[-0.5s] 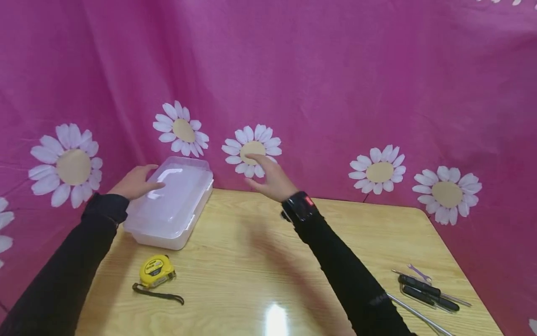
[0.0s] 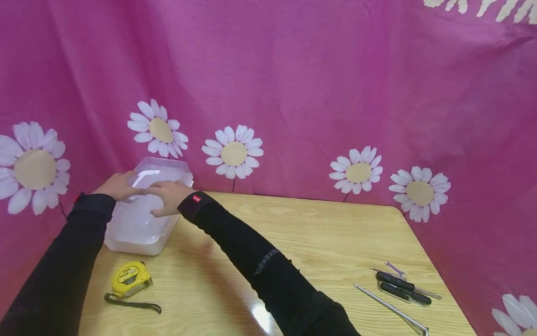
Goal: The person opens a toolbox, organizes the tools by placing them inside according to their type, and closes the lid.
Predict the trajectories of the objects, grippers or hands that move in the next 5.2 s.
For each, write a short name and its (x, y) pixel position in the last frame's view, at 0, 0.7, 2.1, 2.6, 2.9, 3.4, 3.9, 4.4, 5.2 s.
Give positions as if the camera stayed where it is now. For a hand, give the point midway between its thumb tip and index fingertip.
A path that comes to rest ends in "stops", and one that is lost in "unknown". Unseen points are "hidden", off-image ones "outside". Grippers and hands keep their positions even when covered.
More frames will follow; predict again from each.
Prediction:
translucent plastic toolbox with white base: (149, 209) (160, 210) (263, 225) (270, 226) (271, 226) (278, 231) (284, 235) (280, 236) (280, 233)
left hand: (151, 181) (167, 185) (261, 202) (268, 204) (267, 205) (270, 210) (271, 218) (270, 230) (284, 235)
right hand: (155, 200) (172, 206) (282, 218) (290, 220) (290, 220) (298, 224) (306, 227) (306, 223) (303, 207)

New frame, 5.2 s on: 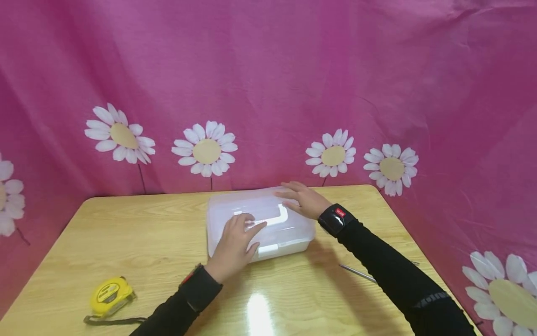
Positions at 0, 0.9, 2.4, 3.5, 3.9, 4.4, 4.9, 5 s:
left hand: (266, 227) (246, 223) unknown
right hand: (282, 197) (271, 250) (264, 252) (266, 262) (274, 232) (276, 224) (292, 227) (297, 222)

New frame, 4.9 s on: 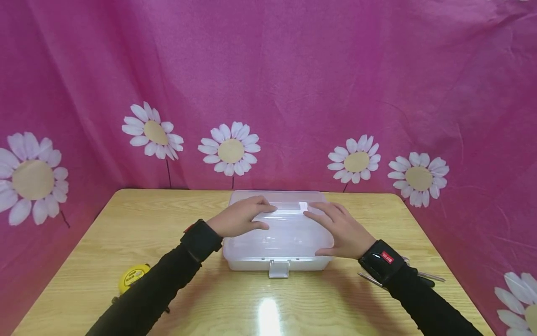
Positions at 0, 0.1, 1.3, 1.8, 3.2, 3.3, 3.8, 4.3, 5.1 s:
left hand: (276, 218) (276, 216) (233, 183) (234, 180) (230, 201) (230, 202) (230, 206) (229, 208) (229, 210)
right hand: (311, 231) (317, 226) (329, 185) (332, 191) (321, 194) (321, 195) (316, 202) (311, 205) (315, 207)

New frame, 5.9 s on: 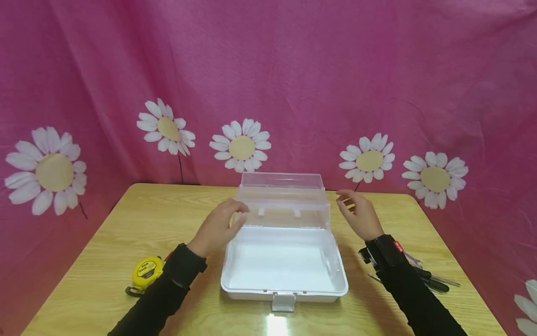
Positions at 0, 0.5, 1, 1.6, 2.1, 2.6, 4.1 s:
small silver wrench: (413, 259) (413, 259) (413, 259) (408, 255) (405, 254) (400, 249) (326, 212)
left hand: (252, 214) (287, 286) (290, 290) stops
right hand: (338, 197) (345, 209) (389, 222) (408, 255) (406, 253) (402, 250) (327, 212)

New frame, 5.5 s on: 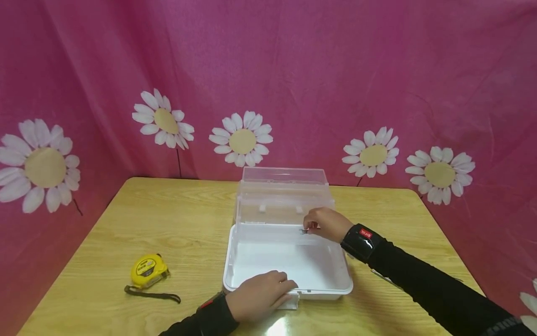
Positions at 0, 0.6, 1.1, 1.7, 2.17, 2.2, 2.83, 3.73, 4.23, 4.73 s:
black-handled screwdriver: (412, 264) (412, 264) (412, 264) (410, 263) (404, 253) (403, 250) (313, 188) (269, 197) (278, 193) (278, 193)
right hand: (309, 229) (380, 216) (409, 256) (403, 260) (393, 249) (392, 246) (308, 191) (267, 196) (274, 190) (350, 198)

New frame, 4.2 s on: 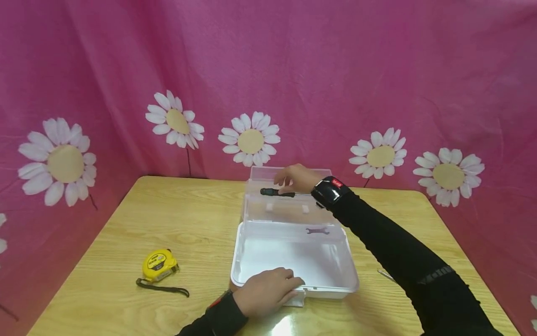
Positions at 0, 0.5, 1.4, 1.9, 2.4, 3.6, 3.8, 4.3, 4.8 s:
thin clear-handled tester screwdriver: (404, 256) (404, 256) (409, 257) (409, 254) (386, 198) (314, 192) stops
right hand: (281, 189) (357, 197) (412, 259) (409, 254) (385, 201) (319, 191) (319, 192) (330, 188) (400, 224)

